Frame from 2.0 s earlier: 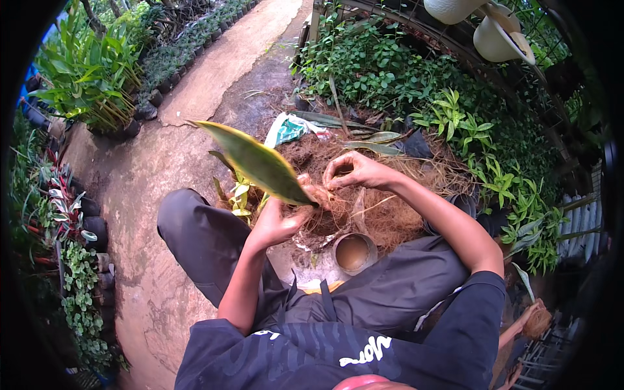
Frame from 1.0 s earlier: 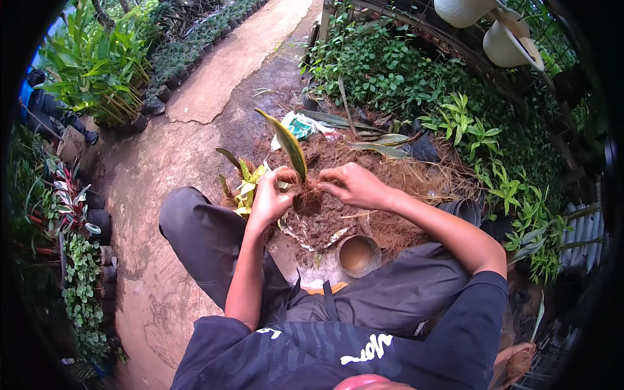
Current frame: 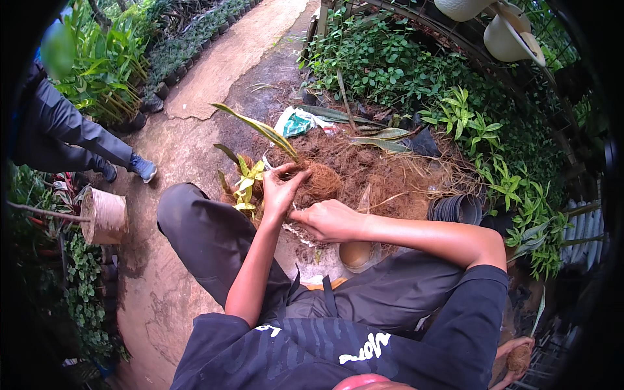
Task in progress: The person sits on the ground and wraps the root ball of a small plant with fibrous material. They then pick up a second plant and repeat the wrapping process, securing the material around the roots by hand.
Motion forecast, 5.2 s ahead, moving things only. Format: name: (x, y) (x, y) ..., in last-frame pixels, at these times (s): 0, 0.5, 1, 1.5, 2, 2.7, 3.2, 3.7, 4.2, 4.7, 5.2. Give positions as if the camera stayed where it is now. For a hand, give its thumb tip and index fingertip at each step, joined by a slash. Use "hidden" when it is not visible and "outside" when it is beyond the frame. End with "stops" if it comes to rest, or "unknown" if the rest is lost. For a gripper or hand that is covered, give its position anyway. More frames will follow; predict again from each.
snake plant with fibre-wrapped root ball: (317, 182) (310, 182) (317, 189) (325, 217) (326, 208) (308, 184) (323, 213) (304, 177) (323, 200) (315, 192) (292, 173)
thin straw-coloured tying strip: (293, 206) (300, 197) (331, 164) (332, 183) (308, 182) (315, 171) (312, 197) (295, 208) (326, 195) (302, 183) (295, 198)
left hand: (307, 173)/(302, 169) (296, 172)/(293, 168) (305, 182)/(301, 176) (310, 211)/(308, 187) (304, 185)/(304, 177) (299, 175)/(297, 167) (301, 190)/(302, 179) (282, 165)/(279, 157) (303, 179)/(303, 169) (287, 173)/(286, 161) (270, 168)/(264, 155)
right hand: (309, 227)/(302, 221) (325, 205)/(312, 201) (358, 153)/(349, 147) (346, 168)/(339, 167) (321, 227)/(308, 219) (328, 185)/(328, 173) (322, 196)/(314, 195) (309, 224)/(311, 234) (341, 176)/(343, 167) (320, 220)/(314, 206) (311, 201)/(316, 205)

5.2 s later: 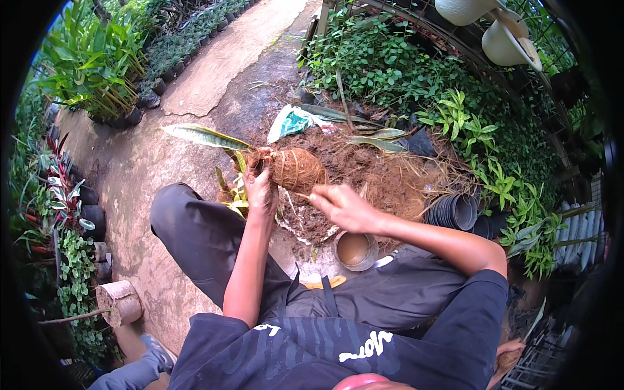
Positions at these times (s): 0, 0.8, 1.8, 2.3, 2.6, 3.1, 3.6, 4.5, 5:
snake plant with fibre-wrapped root ball: (294, 170) (317, 190) (318, 202) (300, 175) (297, 172) (317, 189) (306, 179) (299, 184) (297, 188)
thin straw-coloured tying strip: (297, 194) (307, 180) (331, 200) (305, 179) (302, 172) (344, 193) (325, 185) (312, 190) (309, 190)
left hand: (272, 164)/(267, 150) (286, 171)/(286, 153) (289, 181)/(292, 157) (273, 167)/(271, 158) (267, 163)/(264, 156) (290, 171)/(290, 155) (285, 169)/(290, 156) (267, 167)/(284, 163) (280, 168)/(296, 165)
right hand: (314, 197)/(318, 201) (327, 216)/(319, 208) (351, 173)/(341, 166) (318, 212)/(319, 213) (337, 195)/(341, 194) (355, 179)/(356, 173) (335, 175)/(329, 176) (331, 210)/(327, 204) (331, 184)/(334, 180)

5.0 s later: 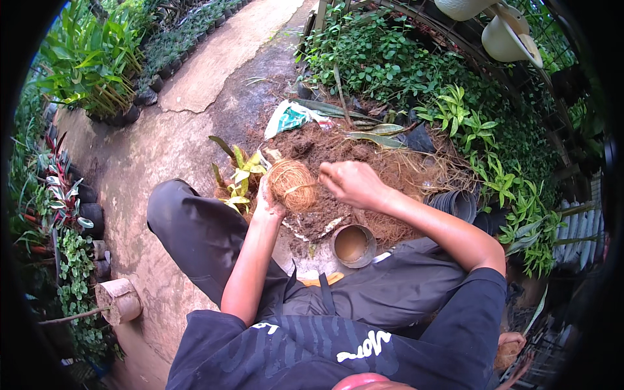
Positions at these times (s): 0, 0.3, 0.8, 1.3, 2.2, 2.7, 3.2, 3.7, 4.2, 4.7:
snake plant with fibre-wrapped root ball: (292, 184) (297, 189) (292, 178) (297, 180) (293, 178) (302, 184) (306, 178) stops
left hand: (275, 164)/(290, 161) (277, 162)/(294, 159) (259, 161)/(269, 156) (273, 160)/(285, 159) (269, 160)/(286, 157) (281, 160)/(298, 161) (297, 171)/(305, 149) (297, 175)/(306, 154) stops
right hand: (325, 180)/(329, 176) (324, 200)/(319, 192) (326, 208)/(333, 211) (323, 201)/(326, 196) (323, 192)/(327, 187) (317, 186)/(319, 183) (317, 182)/(319, 176) (318, 187)/(328, 176) (321, 185)/(322, 174) (324, 189)/(324, 178)

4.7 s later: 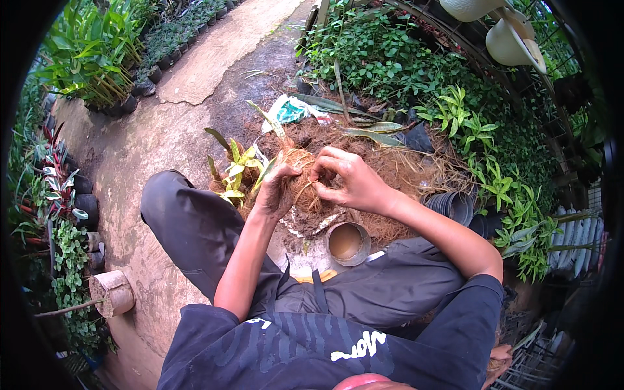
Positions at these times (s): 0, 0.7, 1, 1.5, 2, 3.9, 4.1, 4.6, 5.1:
left hand: (294, 172)/(301, 153) (294, 170)/(301, 151) (294, 168)/(302, 154) (289, 167)/(299, 155) (295, 168)/(299, 152) (311, 184)/(306, 155) (311, 183)/(307, 156) (309, 181)/(306, 156) (314, 185)/(305, 151)

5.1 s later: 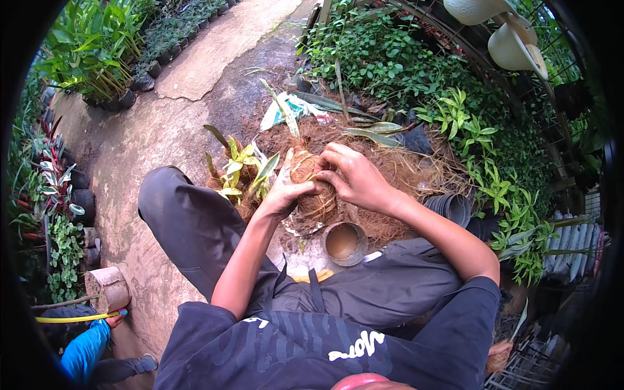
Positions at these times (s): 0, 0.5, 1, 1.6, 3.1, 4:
right hand: (324, 176)/(325, 168) (324, 173)/(326, 169) (326, 177)/(324, 171) (327, 168)/(328, 160) (323, 175)/(326, 169) (337, 149)/(334, 142)

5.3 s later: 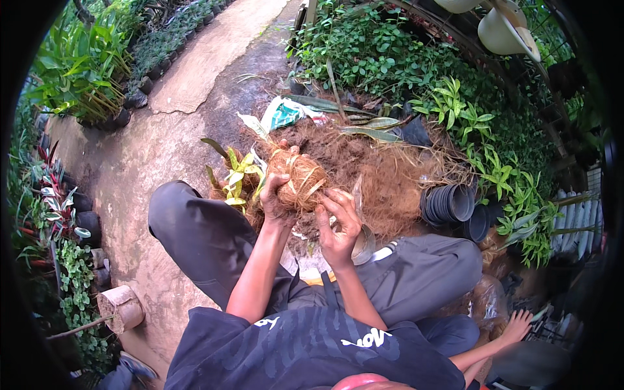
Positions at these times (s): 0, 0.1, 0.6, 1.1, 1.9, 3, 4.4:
snake plant with fibre-wrapped root ball: (297, 179) (296, 178) (299, 180) (294, 178) (319, 201) (303, 202) (308, 201)
left hand: (284, 176)/(286, 143) (286, 178)/(286, 146) (288, 175)/(290, 148) (286, 175)/(277, 148) (299, 192)/(296, 186) (310, 199)/(304, 189) (276, 187)/(281, 182)
right hand: (321, 209)/(322, 197) (321, 207)/(322, 196) (327, 206)/(328, 201) (335, 207)/(328, 200) (334, 193)/(319, 187) (324, 198)/(310, 191) (329, 202)/(324, 196)

